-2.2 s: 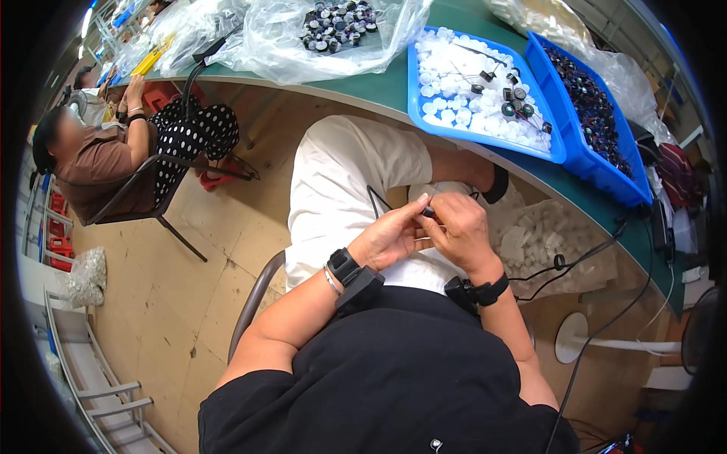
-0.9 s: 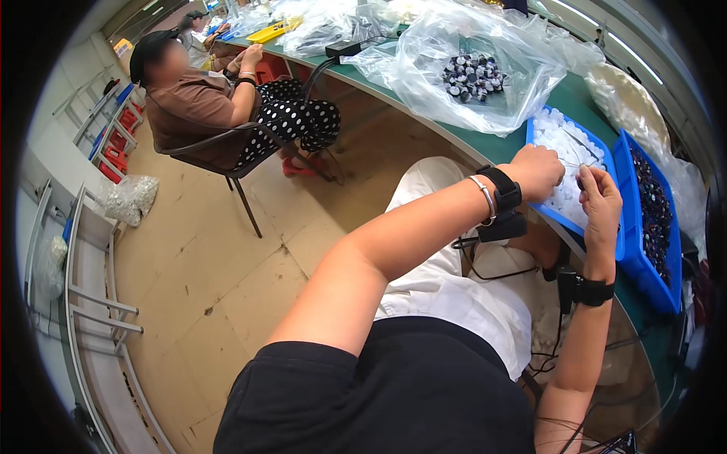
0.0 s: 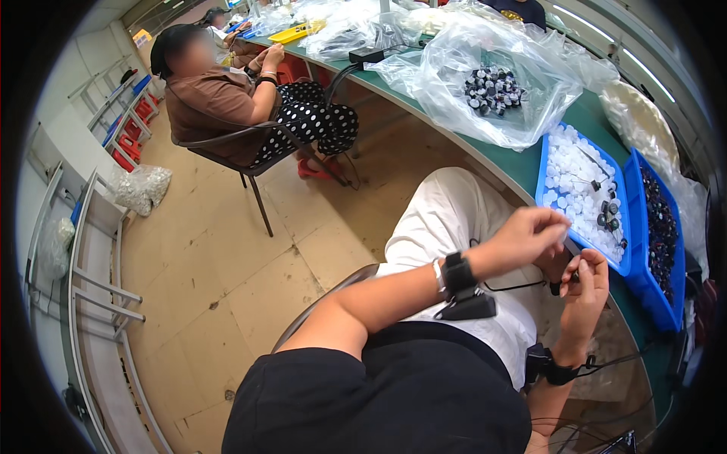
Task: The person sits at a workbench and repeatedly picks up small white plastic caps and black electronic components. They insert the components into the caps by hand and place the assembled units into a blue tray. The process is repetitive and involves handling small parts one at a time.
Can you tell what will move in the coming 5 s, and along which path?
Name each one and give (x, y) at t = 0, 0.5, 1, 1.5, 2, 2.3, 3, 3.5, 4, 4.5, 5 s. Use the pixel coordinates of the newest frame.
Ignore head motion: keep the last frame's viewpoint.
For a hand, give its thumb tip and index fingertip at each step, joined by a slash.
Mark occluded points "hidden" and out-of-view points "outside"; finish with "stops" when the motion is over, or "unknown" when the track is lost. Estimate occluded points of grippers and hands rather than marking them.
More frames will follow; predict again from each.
black wired component: (575, 276) (544, 287) hidden hidden hidden hidden hidden hidden (523, 283) stops
white plastic cap: (565, 226) (527, 267) (511, 263) stops
left hand: (562, 229)/(569, 227) (522, 262)/(528, 261) (506, 256)/(515, 257) (504, 258)/(510, 253) (504, 259)/(510, 253) (506, 263)/(512, 255) (506, 264)/(512, 255) (507, 266)/(513, 256) (509, 272)/(514, 268) (508, 265)/(514, 268) (504, 263)/(512, 268)
right hand: (584, 260)/(582, 251) (538, 274)/(538, 273) (527, 277)/(530, 280) (526, 280)/(528, 284) (523, 280)/(527, 283) (521, 280)/(525, 283) stops

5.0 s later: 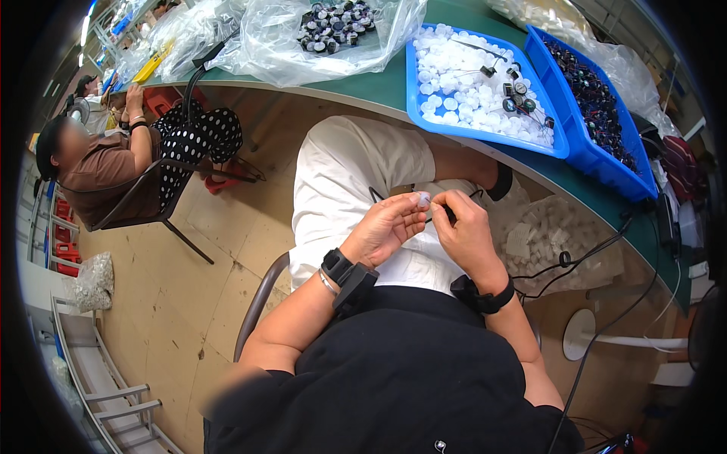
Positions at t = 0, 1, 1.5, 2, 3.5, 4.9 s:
black wired component: (448, 212) (438, 213) (431, 208) (439, 211) (433, 201) (428, 197)
white plastic cap: (423, 199) (426, 200) (424, 203) (436, 211) (441, 201) (435, 196)
left hand: (413, 196)/(426, 197) (420, 201)/(427, 194) (424, 209)/(427, 196) (440, 215)/(436, 205) (434, 213)/(433, 201) (431, 204)/(435, 200)
right hand: (438, 206)/(439, 205) (437, 205)/(438, 196) (436, 204)/(432, 198) (444, 199)/(447, 202) (444, 192)/(443, 200) (442, 189)/(440, 199)

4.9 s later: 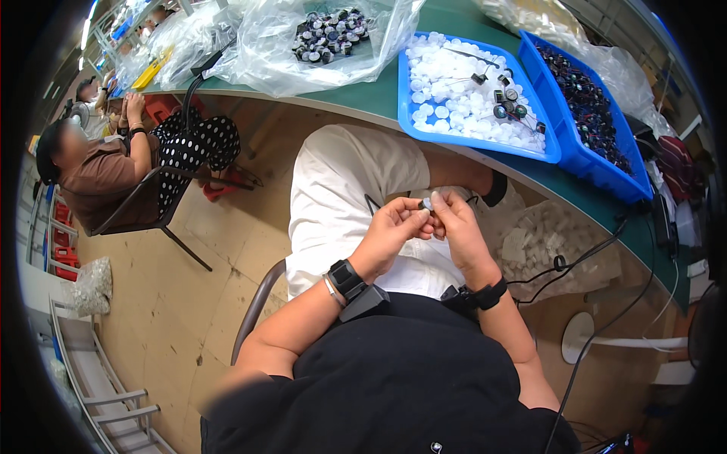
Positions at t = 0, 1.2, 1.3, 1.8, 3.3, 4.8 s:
black wired component: (421, 204) (361, 32) hidden hidden hidden hidden
black wired component: hidden hidden (499, 96) (504, 112) hidden (442, 223)
left hand: (424, 211)/(429, 207) (375, 31)/(358, 13) (448, 104)/(447, 89) (465, 126)/(464, 119) (394, 190)/(416, 195) (397, 192)/(420, 200)
right hand: (435, 196)/(433, 206) (498, 98)/(506, 87) (493, 98)/(504, 90) (525, 85)/(520, 81) (427, 210)/(429, 209) (428, 213)/(432, 215)

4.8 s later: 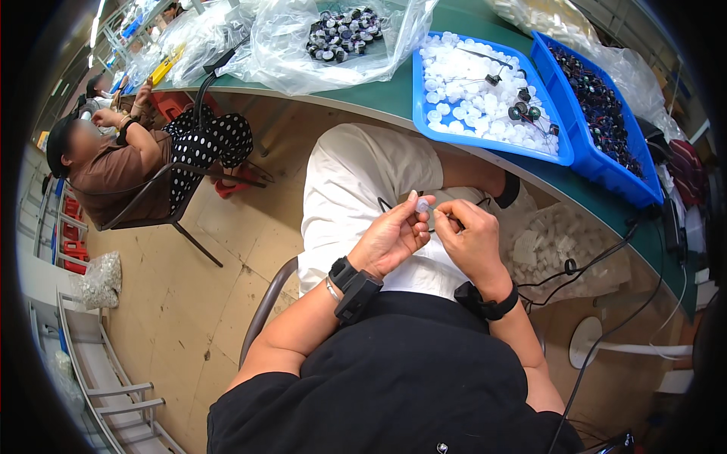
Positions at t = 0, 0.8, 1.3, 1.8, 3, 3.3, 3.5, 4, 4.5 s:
black wired component: (454, 224) (453, 219) (449, 216) (451, 217) (449, 216) (445, 213) (423, 211) (435, 212) (429, 211)
white plastic cap: (421, 205) (425, 207) (425, 207) (424, 209) (432, 208) (432, 211) (429, 208) (441, 210) (433, 208)
left hand: (410, 192)/(432, 200) (415, 196)/(433, 203) (416, 199)/(431, 203) (414, 196)/(432, 205) (430, 208)/(438, 202) (435, 216)/(437, 203) (430, 215)/(429, 198) (443, 218)/(439, 206) (433, 213)/(431, 201)
right hand: (441, 214)/(444, 216) (437, 212)/(440, 210) (439, 211)/(442, 209) (438, 209)/(442, 208) (440, 214)/(440, 211) (440, 215)/(442, 203) (434, 212)/(437, 204) (452, 198)/(454, 200) (440, 195)/(437, 200)

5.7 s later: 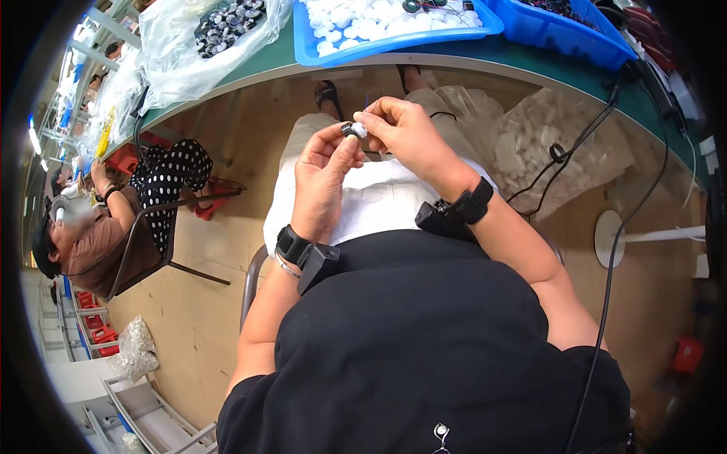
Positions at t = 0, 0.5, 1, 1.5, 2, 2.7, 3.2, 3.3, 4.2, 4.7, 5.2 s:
black wired component: (349, 131) (365, 133) (368, 135) (365, 136) (363, 138) (363, 135) (367, 135) (364, 136) hidden hidden hidden
white plastic cap: (359, 129) (374, 130) (375, 130) (372, 132) (371, 133) (368, 132) (359, 132) (356, 135) hidden hidden hidden
black wired component: hidden hidden hidden hidden hidden hidden hidden hidden hidden outside (367, 7)
left hand: (350, 140)/(349, 126) (367, 144)/(364, 128) (370, 146)/(366, 131) (373, 149)/(364, 132) (369, 146)/(367, 136) (365, 140)/(368, 134) (346, 132)/(368, 139) (346, 129)/(370, 136) (340, 16)/(335, 8) (349, 21)/(335, 14) (313, 42)/(331, 36)
right hand: (357, 117)/(362, 127) (373, 117)/(372, 128) (374, 120)/(373, 129) (369, 120)/(375, 129) (373, 120)/(371, 132) (374, 116)/(375, 135) (357, 149)/(355, 126) (358, 150)/(356, 126) outside outside (366, 7)/(365, 13)

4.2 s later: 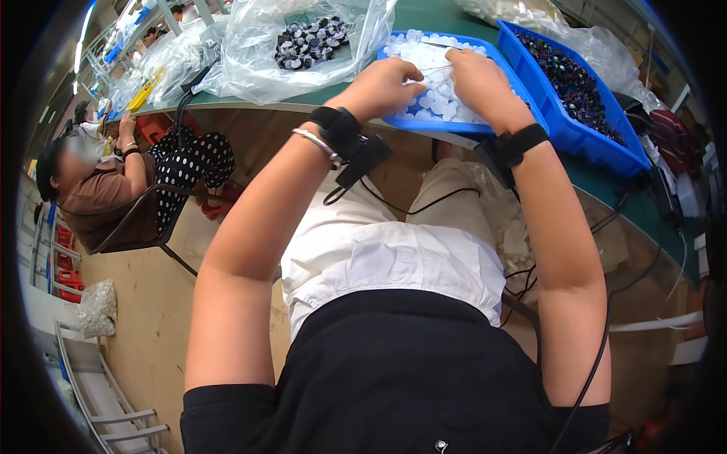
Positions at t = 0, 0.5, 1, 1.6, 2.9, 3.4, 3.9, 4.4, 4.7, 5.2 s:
black wired component: hidden (469, 61) (454, 90) hidden (435, 209) stops
white plastic cap: hidden hidden (411, 103) (393, 188) (394, 194) (395, 196) (394, 195) (398, 199) stops
left hand: (419, 82)/(416, 72) (424, 89)/(413, 77) (403, 105)/(414, 102) (381, 178)/(399, 177) (385, 184)/(407, 190) (384, 184)/(408, 193) (384, 183)/(406, 193) (389, 185)/(399, 201) stops
right hand: (460, 70)/(457, 63) (454, 58)/(450, 60) (454, 91)/(450, 94) (418, 195)/(423, 194) (416, 200)/(420, 201) (416, 199)/(419, 200) (416, 201)/(419, 200) (415, 198)/(417, 198) stops

